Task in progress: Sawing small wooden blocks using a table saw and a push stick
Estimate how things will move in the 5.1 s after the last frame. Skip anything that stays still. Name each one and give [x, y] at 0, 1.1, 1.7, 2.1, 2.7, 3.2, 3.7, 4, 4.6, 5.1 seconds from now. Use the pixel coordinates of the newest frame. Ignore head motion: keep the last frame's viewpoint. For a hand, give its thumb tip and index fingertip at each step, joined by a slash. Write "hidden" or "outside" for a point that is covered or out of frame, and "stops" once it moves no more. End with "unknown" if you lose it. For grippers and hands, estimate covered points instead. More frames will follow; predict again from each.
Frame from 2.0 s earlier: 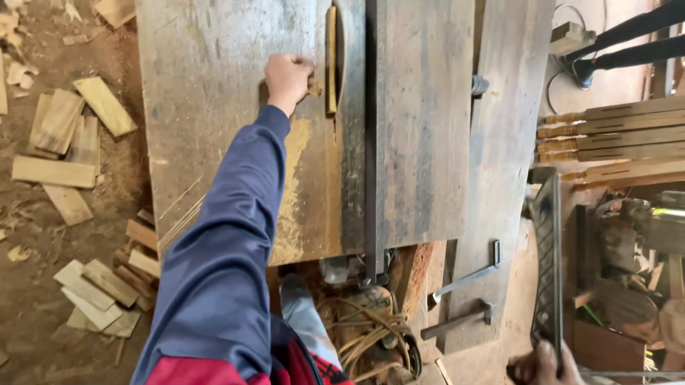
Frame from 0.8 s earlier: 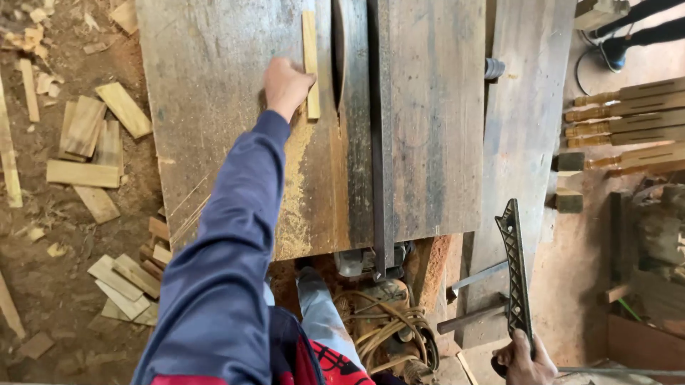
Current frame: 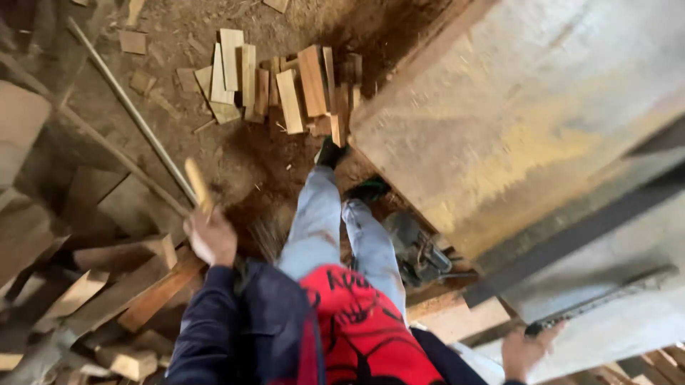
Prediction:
black lattice push stick: [605, 298] [605, 306] [606, 306] [606, 306] [606, 306] [606, 306] [606, 306] [606, 306] [543, 384] [545, 310]
golden wooden block: [311, 80] [306, 76] [487, 204] [552, 259] [555, 244] [572, 231] [589, 215] [591, 213] [599, 209] [635, 220]
left hand: [217, 208]/[206, 207] [300, 90]/[293, 71] [457, 251]/[466, 220] [515, 289]/[518, 251] [505, 263]/[522, 240] [525, 259]/[546, 235] [529, 250]/[565, 219] [538, 249]/[574, 217] [547, 240]/[586, 211] [549, 231]/[590, 206]
right hand: [524, 329]/[570, 322] [519, 321]/[564, 315] [532, 339]/[560, 334] [540, 331]/[554, 324] [542, 306]/[559, 291] [545, 281]/[561, 265] [552, 269]/[579, 251] [564, 317]/[601, 336] outside [522, 380]/[538, 366]

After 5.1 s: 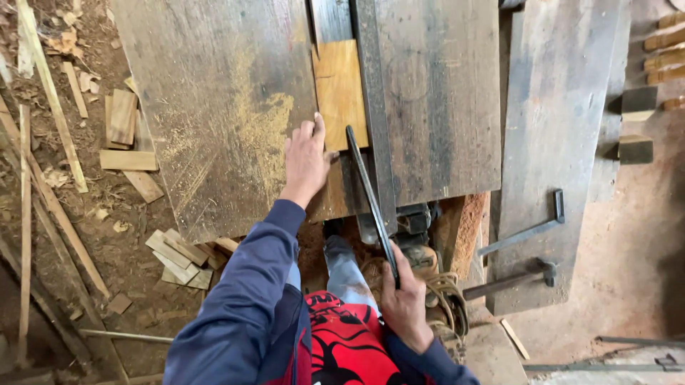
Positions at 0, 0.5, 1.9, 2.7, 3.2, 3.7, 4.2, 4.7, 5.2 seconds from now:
black lattice push stick: [371, 203] [373, 201] [365, 169] [363, 152] [362, 144] [360, 136] [358, 125] [356, 117] [352, 105]
golden wooden block: [340, 95] [345, 90] [340, 63] [337, 47] [335, 39] [333, 29] [331, 19] [330, 10] outside
left hand: [330, 153]/[318, 117] [353, 205]/[337, 186] [383, 216]/[365, 184] [379, 198]/[362, 167] [375, 195]/[363, 162] [375, 186]/[363, 154] [375, 176]/[363, 144] [373, 165]/[362, 136] [365, 149]/[356, 123]
right hand: [386, 270]/[391, 247] [385, 264]/[392, 240] [377, 250]/[390, 218] [374, 230]/[385, 201] [375, 215]/[380, 191] [369, 204]/[376, 178] [368, 196]/[374, 170] [368, 184]/[374, 161] [362, 172]/[368, 150]

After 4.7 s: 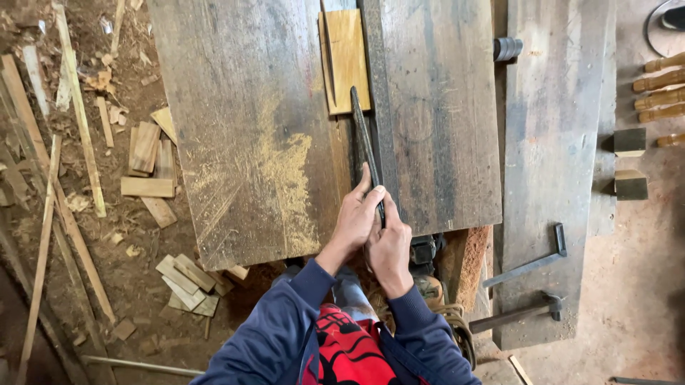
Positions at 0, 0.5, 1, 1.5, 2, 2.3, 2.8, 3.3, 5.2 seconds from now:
black lattice push stick: [366, 148] [361, 137] [362, 137] [360, 138] [363, 139] [370, 119] [367, 61] outside outside
golden wooden block: [347, 61] [344, 51] [343, 44] [341, 47] [343, 48] [346, 29] outside outside outside
thin wood strip: hidden [321, 56] [321, 56] [324, 55] [313, 59] [263, 89] stops
left hand: [382, 191]/[372, 165] [376, 177]/[367, 154] [299, 81]/[301, 93] [321, 69]/[314, 72] [318, 70]/[303, 72] [278, 119]/[241, 108] [302, 196]/[256, 175] [298, 198]/[253, 174] [292, 189]/[251, 167]
right hand: [377, 208]/[382, 188] [371, 197]/[377, 177] [371, 188]/[374, 169] [368, 187]/[370, 169] [373, 189]/[375, 170] [378, 165]/[381, 150] [386, 95]/[386, 91] [368, 26]/[369, 27] outside

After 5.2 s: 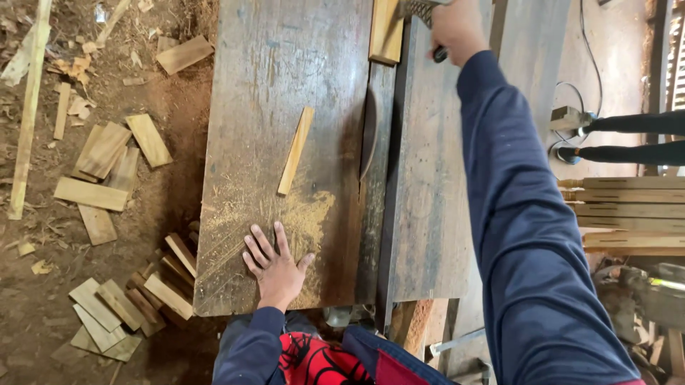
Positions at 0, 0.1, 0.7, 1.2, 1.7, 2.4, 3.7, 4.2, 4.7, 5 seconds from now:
black lattice push stick: [420, 11] [419, 12] [482, 173] [474, 179] [470, 181] [457, 195] hidden hidden [455, 196] [456, 212]
golden wooden block: [386, 26] [388, 29] [388, 29] [388, 29] [377, 32] [108, 134] hidden hidden [127, 156] [127, 156]
golden wooden block with white smudges: hidden hidden hidden hidden hidden hidden [171, 264] [169, 262] [113, 339] [315, 330]
left hand: [312, 251]/[274, 222] [313, 251]/[275, 222] [303, 251]/[278, 230] [330, 16]/[365, 1] [363, 28]/[382, 27] [134, 149]/[112, 147] [186, 338]/[173, 349] [179, 284]/[179, 286] [100, 344]/[91, 331] [298, 303]/[288, 275]
right hand: [438, 30]/[441, 44] outside/[445, 15] [453, 201]/[475, 193] [425, 206]/[462, 199] [423, 207]/[459, 198] [425, 209]/[459, 201] [463, 254]/[459, 250] [470, 261]/[469, 257] [429, 244]/[446, 230] [366, 349]/[379, 306]

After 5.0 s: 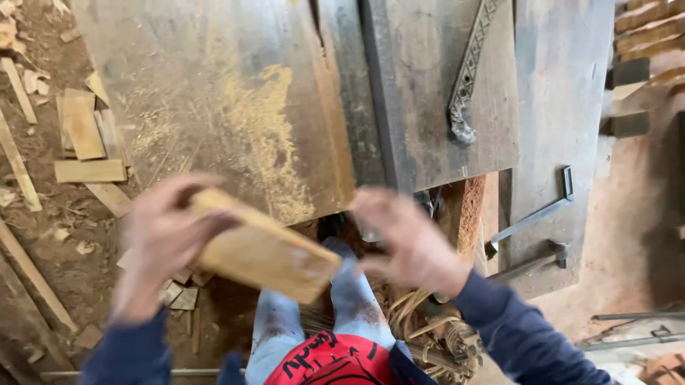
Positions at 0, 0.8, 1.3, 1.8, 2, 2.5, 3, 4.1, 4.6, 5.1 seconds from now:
black lattice push stick: [472, 62] [472, 62] [472, 62] [472, 62] [472, 62] [472, 62] [472, 62] [522, 51] [423, 178] [392, 144]
golden wooden block with white smudges: [262, 248] [404, 245] [366, 172] [364, 109] [357, 91] [336, 73] [337, 59] [350, 40] [348, 31] [350, 8]
left hand: [232, 218]/[214, 186] [377, 102]/[367, 82] [359, 189]/[334, 174] [358, 150]/[338, 125] [354, 133]/[334, 111] [344, 148]/[335, 128] [338, 136]/[330, 116] [343, 113]/[332, 93] [329, 106]/[329, 88] [340, 93]/[318, 73]
right hand: [357, 260]/[358, 198] [393, 294]/[398, 249] [374, 247]/[384, 186] [383, 168]/[376, 147] [383, 147]/[368, 125] [371, 133]/[355, 103] [371, 120]/[356, 88] [511, 143]/[525, 121] [456, 255]/[462, 229] [416, 224]/[425, 197]

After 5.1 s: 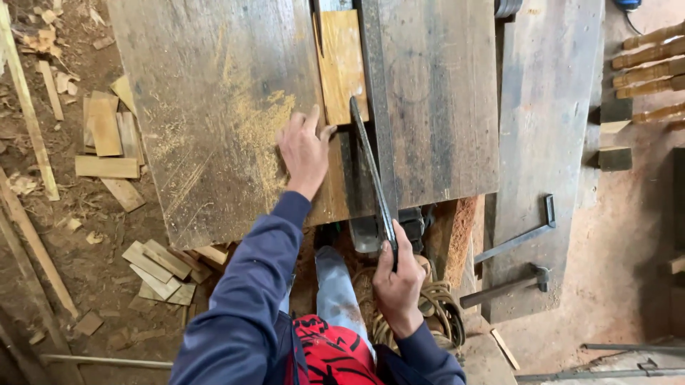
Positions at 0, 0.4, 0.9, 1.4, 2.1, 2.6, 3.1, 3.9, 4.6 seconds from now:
black lattice push stick: [374, 176] [371, 165] [369, 148] [369, 133] [369, 113] [364, 86] [365, 41] outside outside
golden wooden block with white smudges: [341, 67] [347, 63] [349, 50] [346, 37] [351, 16] outside outside outside outside
thin pale wood strip: hidden hidden hidden hidden [322, 26] [304, 18] stops
left hand: [334, 128]/[317, 110] [392, 204]/[364, 172] [390, 198]/[370, 167] [389, 186]/[370, 155] [396, 159]/[375, 129] [389, 129]/[368, 102] [311, 192]/[246, 160] [311, 196]/[241, 155] [306, 191]/[239, 152]
right hand: [387, 247]/[397, 225] [379, 244]/[395, 220] [385, 231]/[392, 203] [384, 221]/[391, 190] [383, 197]/[391, 167] [377, 169]/[383, 139] [386, 92]/[388, 72] outside outside

